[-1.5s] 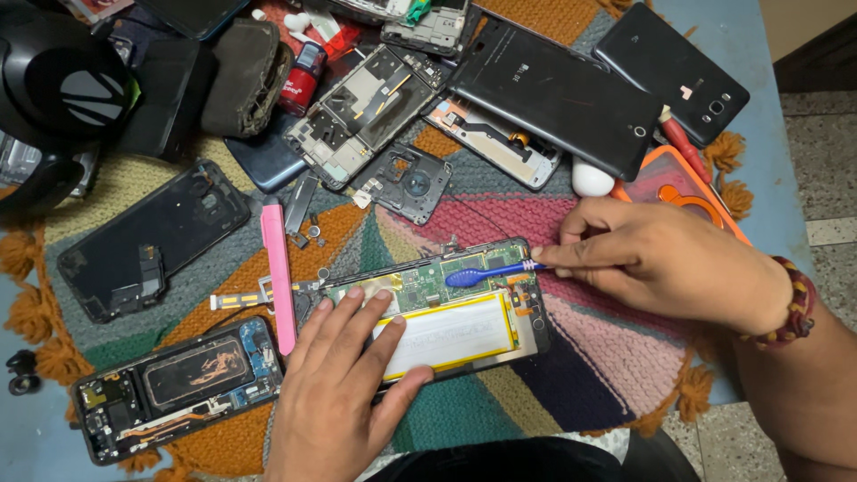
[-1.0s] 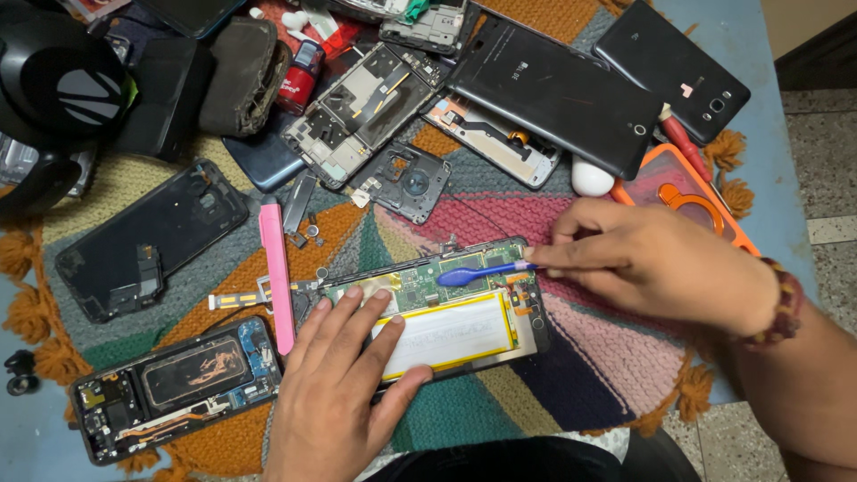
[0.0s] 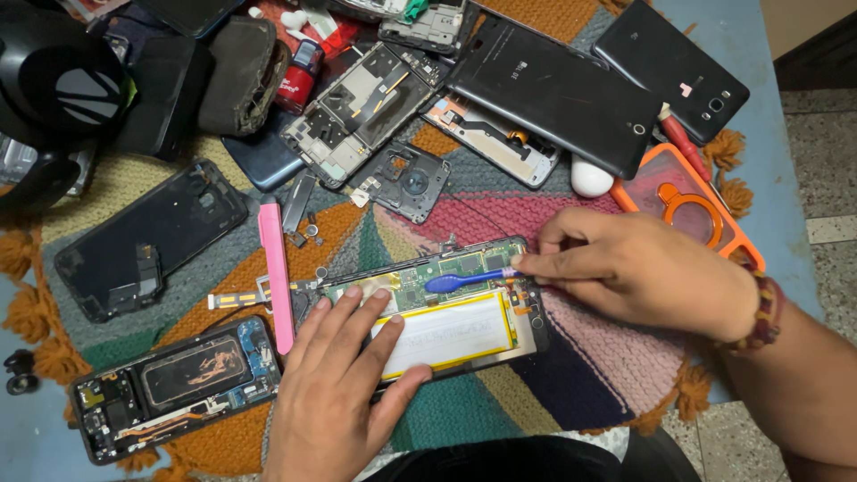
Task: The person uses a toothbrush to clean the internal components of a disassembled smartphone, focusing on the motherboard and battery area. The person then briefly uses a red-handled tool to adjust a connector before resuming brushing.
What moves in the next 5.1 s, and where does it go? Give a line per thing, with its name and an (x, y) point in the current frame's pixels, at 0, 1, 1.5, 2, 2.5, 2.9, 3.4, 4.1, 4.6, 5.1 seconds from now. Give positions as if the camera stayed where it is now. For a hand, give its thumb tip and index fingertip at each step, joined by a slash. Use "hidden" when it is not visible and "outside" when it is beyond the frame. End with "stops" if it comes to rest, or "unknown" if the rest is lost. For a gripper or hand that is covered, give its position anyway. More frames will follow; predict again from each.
blue and pink toothbrush: (485, 277) (499, 278) (499, 278) (499, 280) (496, 281) (495, 282) (494, 278) (502, 276) stops
right hand: (561, 285)/(520, 270) (577, 286)/(527, 268) (576, 286)/(524, 268) (576, 286)/(525, 269) (571, 288)/(529, 274) (573, 286)/(524, 272) (569, 285)/(523, 270) (580, 284)/(529, 266) stops

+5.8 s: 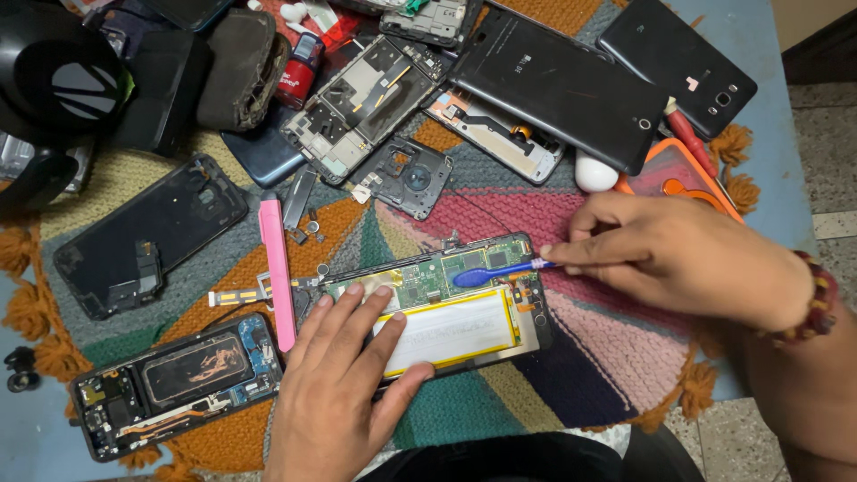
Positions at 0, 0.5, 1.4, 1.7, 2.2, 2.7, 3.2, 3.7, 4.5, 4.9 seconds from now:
blue and pink toothbrush: (514, 269) (514, 239) (518, 319) (507, 296) (485, 350) (498, 308) (498, 266) (504, 282) (500, 273) (495, 276)
opened phone with green board and yellow-edged battery: (430, 312) (431, 312) (438, 340) (438, 341) (438, 340) (437, 340) (433, 328) stops
small metallic flex connector piece: hidden hidden hidden (507, 335) (504, 333) (514, 257) (524, 172) stops
left hand: (426, 376)/(397, 322) (427, 374)/(398, 320) (435, 392)/(406, 341) (442, 412)/(407, 343) (442, 405)/(407, 340) (444, 405)/(407, 340) (443, 387)/(399, 327) stops
right hand: (584, 279)/(536, 261) (588, 252)/(555, 234) (562, 317)/(533, 305) (558, 301)/(525, 279) (526, 364)/(499, 321) (531, 301)/(523, 284) (568, 274)/(526, 246) (581, 288)/(516, 275) (581, 280)/(525, 271) (579, 286)/(524, 270)

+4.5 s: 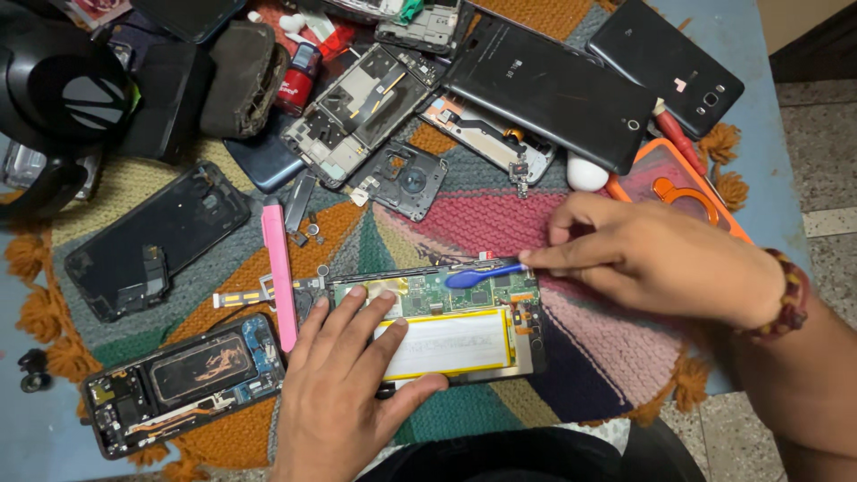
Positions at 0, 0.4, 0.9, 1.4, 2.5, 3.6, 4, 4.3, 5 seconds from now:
blue and pink toothbrush: (498, 272) (493, 274) (500, 274) (507, 272) (507, 228) (510, 277) (517, 279) (491, 290) (467, 281)
right hand: (578, 278)/(522, 269) (576, 284)/(522, 268) (583, 282)/(518, 267) (584, 281)/(527, 262) (584, 245)/(535, 227) (593, 279)/(548, 267) (579, 285)/(522, 276) (577, 294)/(516, 280) (557, 293)/(496, 273)

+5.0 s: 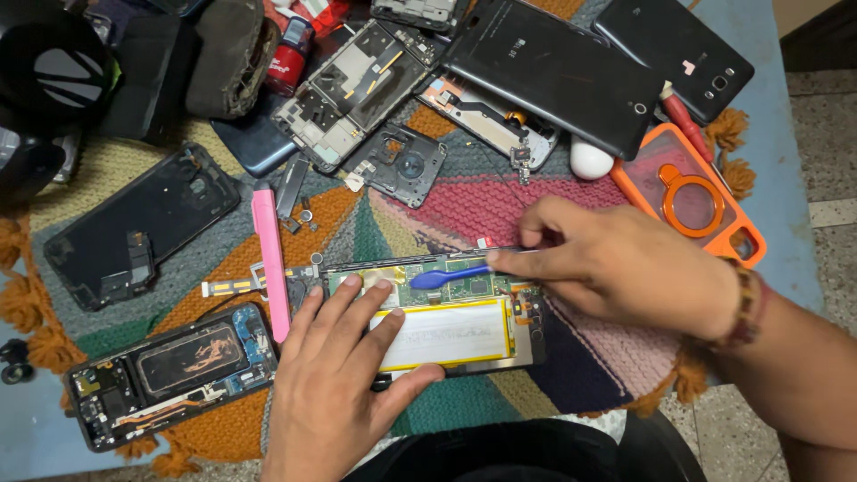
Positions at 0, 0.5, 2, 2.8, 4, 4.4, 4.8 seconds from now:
blue and pink toothbrush: (467, 273) (491, 271) (483, 267) (493, 260) (476, 270) (491, 265) (476, 279)
right hand: (559, 285)/(497, 265) (578, 284)/(519, 269) (566, 279)/(507, 260) (572, 276)/(515, 253) (555, 284)/(494, 263) (569, 282)/(512, 265) (556, 285)/(500, 268)

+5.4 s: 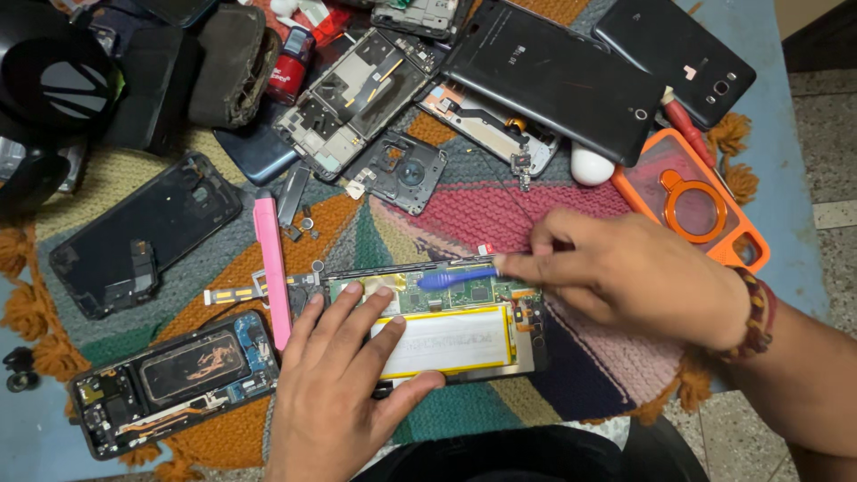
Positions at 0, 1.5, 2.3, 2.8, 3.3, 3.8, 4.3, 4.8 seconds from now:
blue and pink toothbrush: (475, 273) (462, 283) (463, 282) (467, 280) (468, 300) (464, 293) (463, 294) (470, 289)
right hand: (551, 290)/(494, 269) (542, 296)/(486, 280) (545, 295)/(491, 279) (543, 294)/(491, 281) (541, 306)/(487, 290) (533, 304)/(472, 285) (531, 303)/(474, 286) (540, 300)/(476, 281)

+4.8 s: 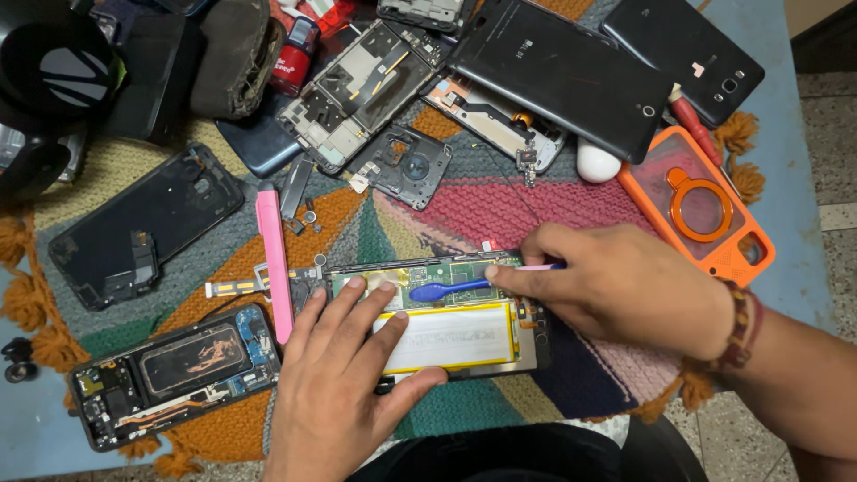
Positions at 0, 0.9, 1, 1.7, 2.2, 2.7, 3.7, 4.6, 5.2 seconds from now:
blue and pink toothbrush: (474, 285) (489, 277) (485, 277) (472, 281) (489, 281) (501, 288) (519, 276) (532, 203) (542, 163)
right hand: (544, 297)/(481, 276) (569, 292)/(510, 272) (566, 292)/(504, 270) (556, 286)/(497, 270) (567, 290)/(513, 275) (584, 294)/(524, 281) (610, 276)/(548, 266) (588, 237)/(562, 204) (587, 200)/(573, 170)

